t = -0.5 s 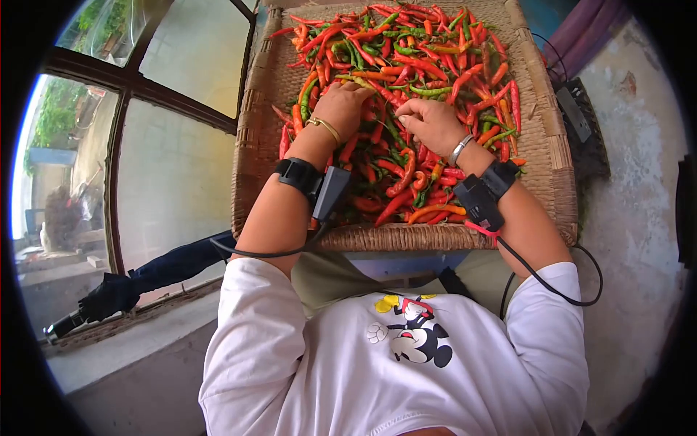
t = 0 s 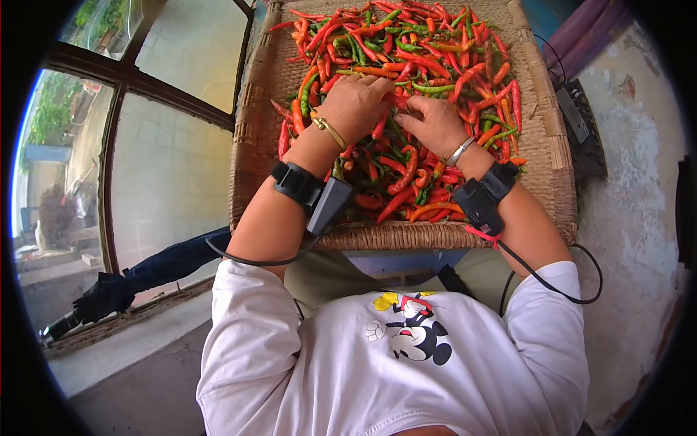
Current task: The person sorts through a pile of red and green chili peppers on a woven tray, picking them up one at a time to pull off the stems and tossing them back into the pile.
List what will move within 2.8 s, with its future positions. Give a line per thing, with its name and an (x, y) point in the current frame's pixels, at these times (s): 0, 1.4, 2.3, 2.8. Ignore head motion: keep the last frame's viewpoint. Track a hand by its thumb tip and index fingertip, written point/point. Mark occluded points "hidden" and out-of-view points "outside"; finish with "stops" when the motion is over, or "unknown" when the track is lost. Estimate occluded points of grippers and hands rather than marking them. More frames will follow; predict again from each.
orange-red chili pepper: (392, 99) (388, 97) (388, 91) (385, 36)
left hand: (383, 103)/(387, 92) (378, 103)/(382, 89) (385, 110)/(377, 109) (369, 75)/(371, 63)
right hand: (398, 113)/(405, 114) (407, 101)/(406, 101) (448, 75)/(435, 79) (444, 78)/(433, 80)

